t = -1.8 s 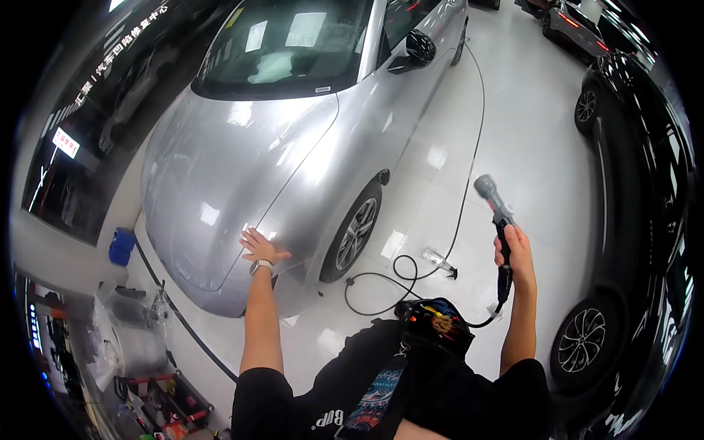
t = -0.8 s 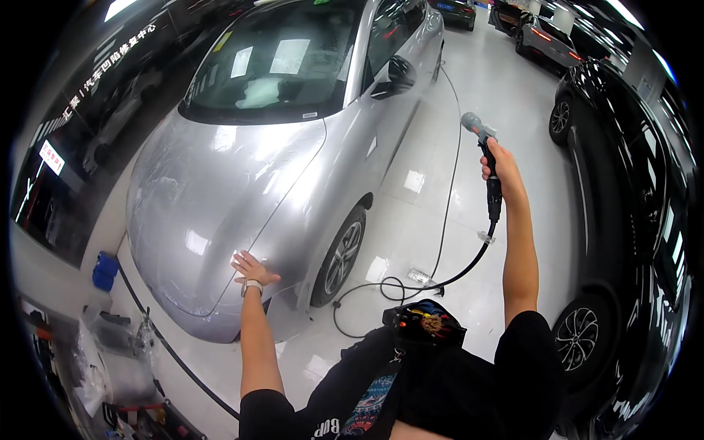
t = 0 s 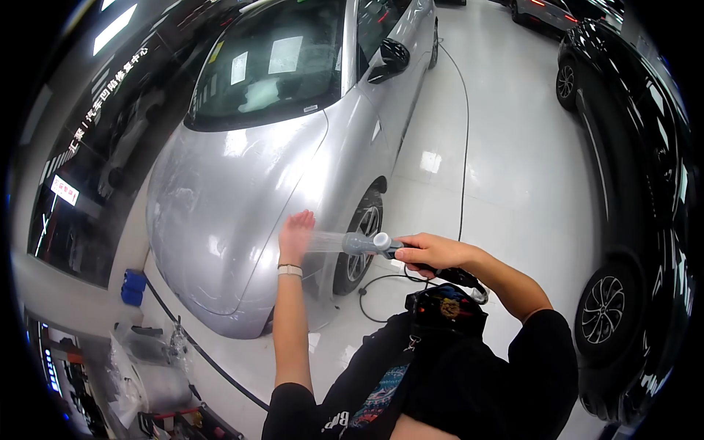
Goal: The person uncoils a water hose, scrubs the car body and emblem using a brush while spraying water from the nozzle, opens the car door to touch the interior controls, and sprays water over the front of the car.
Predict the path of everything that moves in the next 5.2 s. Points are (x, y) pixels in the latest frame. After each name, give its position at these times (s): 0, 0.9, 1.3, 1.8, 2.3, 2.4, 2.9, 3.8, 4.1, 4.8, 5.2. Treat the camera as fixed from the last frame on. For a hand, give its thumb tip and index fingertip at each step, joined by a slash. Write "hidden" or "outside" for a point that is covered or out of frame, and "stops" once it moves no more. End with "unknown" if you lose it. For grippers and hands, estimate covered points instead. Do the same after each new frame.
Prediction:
grey and black spray nozzle with hose: (387, 246) (462, 187) (427, 212) (532, 97) (568, 88) (563, 92) (546, 94) (547, 65) (529, 42) (497, 25) (480, 21)
silver front car door: (394, 86) (394, 86) (394, 86) (394, 86) (394, 86) (394, 86) (394, 86) (394, 86) (394, 86) (401, 54) (425, 51)
right hand: (400, 253)/(389, 251) (464, 194)/(460, 203) (437, 228)/(426, 220) (557, 88)/(539, 83) (579, 86)/(573, 76) (573, 91)/(566, 82) (550, 97)/(546, 91) (552, 60)/(549, 59) (532, 37)/(530, 37) (498, 21)/(495, 23) (480, 16)/(478, 19)

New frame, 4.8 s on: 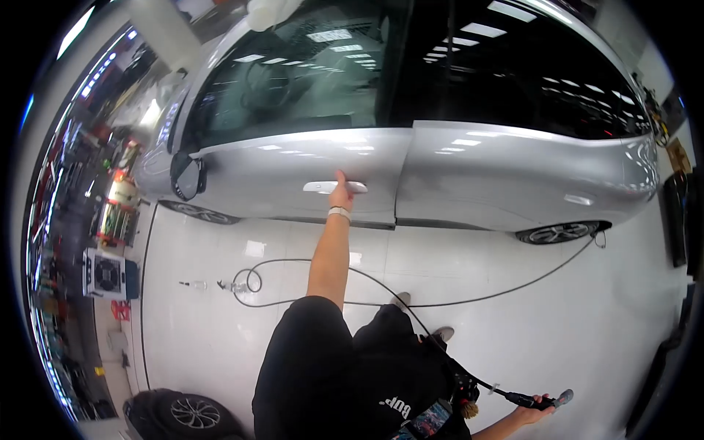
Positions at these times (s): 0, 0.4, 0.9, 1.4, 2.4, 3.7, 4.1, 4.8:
grey and black spray nozzle with hose: (543, 403) (572, 352) (586, 304) (548, 258) (399, 383) (381, 403) (433, 373) (483, 298)
silver front car door: (303, 170) (290, 209) (269, 273) (251, 284) (254, 276) stops
silver rear car door: (500, 176) (500, 176) (500, 176) (500, 176) (510, 177) (509, 167) (517, 169) (505, 178)
left hand: (338, 170)/(347, 178) (320, 225)/(330, 235) (266, 334)/(275, 329) (263, 386)/(251, 394) (417, 364)/(423, 371) (408, 388)/(415, 391) (451, 364)/(452, 371) (471, 356)/(458, 343)
right hand: (555, 407)/(554, 397) (588, 350)/(582, 343) (598, 301)/(591, 295) (544, 253)/(539, 244) (591, 189)/(576, 189) (585, 190)/(575, 187) (587, 187)/(578, 188) (480, 318)/(489, 279)

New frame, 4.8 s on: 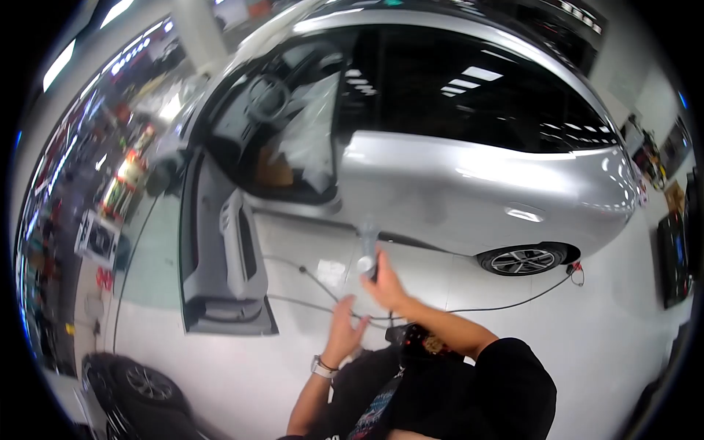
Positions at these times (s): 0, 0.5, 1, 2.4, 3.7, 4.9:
grey and black spray nozzle with hose: (368, 258) (345, 352) (386, 311) (367, 238) (153, 274) (165, 262)
silver front car door: (220, 247) (219, 252) (235, 235) (281, 174) stops
left hand: (360, 317)/(347, 300) (198, 326)/(182, 325) (230, 310)/(218, 302) (306, 276)/(302, 265) (163, 269)/(166, 271) (172, 257)/(173, 259)
right hand: (364, 275)/(377, 243) (365, 353)/(338, 343) (389, 330)/(390, 310) (364, 253)/(368, 228) (302, 176)/(306, 190) (320, 184)/(317, 181)

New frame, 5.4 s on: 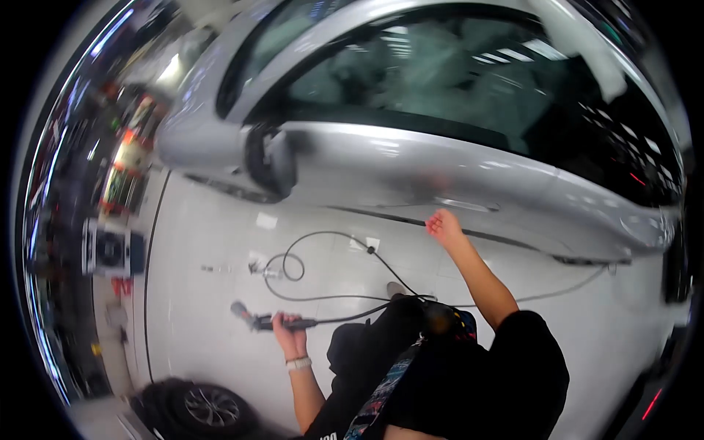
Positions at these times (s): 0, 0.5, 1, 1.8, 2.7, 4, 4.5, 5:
grey and black spray nozzle with hose: (264, 322) (217, 263) (197, 181) (155, 113) (146, 154) (370, 389) (510, 403) (593, 371)
silver front car door: (401, 176) (401, 176) (401, 176) (401, 176) (401, 176) (401, 176) (401, 176) (421, 171)
left hand: (280, 311)/(282, 317) (250, 292)/(239, 277) (247, 300)/(252, 301) (170, 217)/(169, 222) (151, 187)/(153, 191) (274, 280)/(278, 276) (465, 200)/(465, 205) (464, 180)/(463, 180)
right hand: (436, 206)/(429, 211) (216, 274)/(224, 270) (176, 186)/(176, 181) (145, 113)/(153, 115) (124, 147)/(129, 153) (325, 415)/(318, 403) (512, 419)/(510, 398) (596, 376)/(593, 366)

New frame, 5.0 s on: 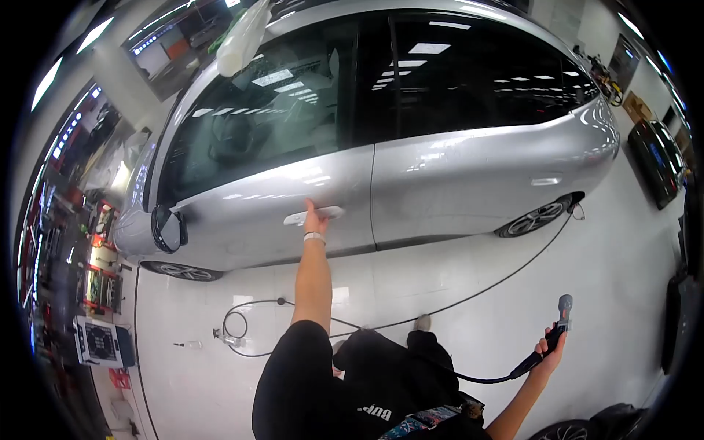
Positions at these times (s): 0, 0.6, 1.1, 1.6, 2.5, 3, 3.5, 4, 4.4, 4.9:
grey and black spray nozzle with hose: (558, 328) (551, 264) (515, 254) (449, 263) (485, 332) (413, 353) (390, 361) (390, 342) (398, 341) (429, 339)
silver front car door: (280, 207) (268, 266) (255, 320) (235, 338) (223, 314) stops
left hand: (305, 199)/(315, 200) (294, 282)/(306, 282) (273, 412)/(278, 407) outside (286, 284)/(284, 286) (233, 218)/(230, 216) (222, 221)/(220, 220) (222, 216)/(221, 214) (228, 214)/(226, 211) (238, 186)/(235, 177)
right hand: (566, 332)/(556, 322) (559, 255)/(549, 254) (519, 245)/(512, 249) (439, 270)/(441, 264) (472, 342)/(478, 334) (396, 363)/(405, 359) (373, 367)/(379, 365) (370, 349)/(374, 349) (381, 350)/(386, 346) (412, 350)/(420, 344)

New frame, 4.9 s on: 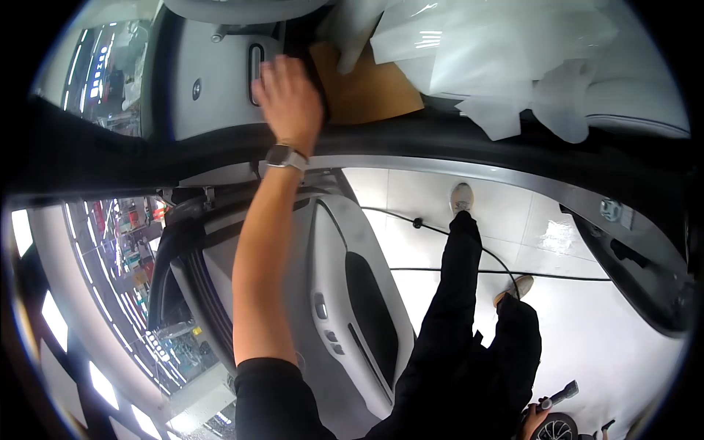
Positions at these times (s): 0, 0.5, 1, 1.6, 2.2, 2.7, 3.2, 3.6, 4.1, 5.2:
grey and black spray nozzle with hose: (551, 400) (558, 398) (580, 389) (589, 368) (594, 373) (573, 414) (599, 426) hidden outside (154, 396)
silver front car door: (313, 308) (313, 308) (313, 308) (313, 308) (323, 330) (351, 367) (371, 326) (420, 253) (449, 199) (449, 199)
left hand: (307, 84)/(293, 63) (249, 82)/(210, 78) (245, 98)/(209, 80) (435, 377)/(431, 374) (342, 435)/(337, 434) outside outside outside/(512, 439) (453, 439)/(450, 424) (208, 357)/(210, 353)
right hand: (532, 402)/(542, 396) (539, 403)/(553, 394) (561, 394)/(573, 387) (573, 384)/(586, 374) (578, 385)/(589, 374) (556, 423)/(568, 415) (584, 433)/(596, 426) unknown

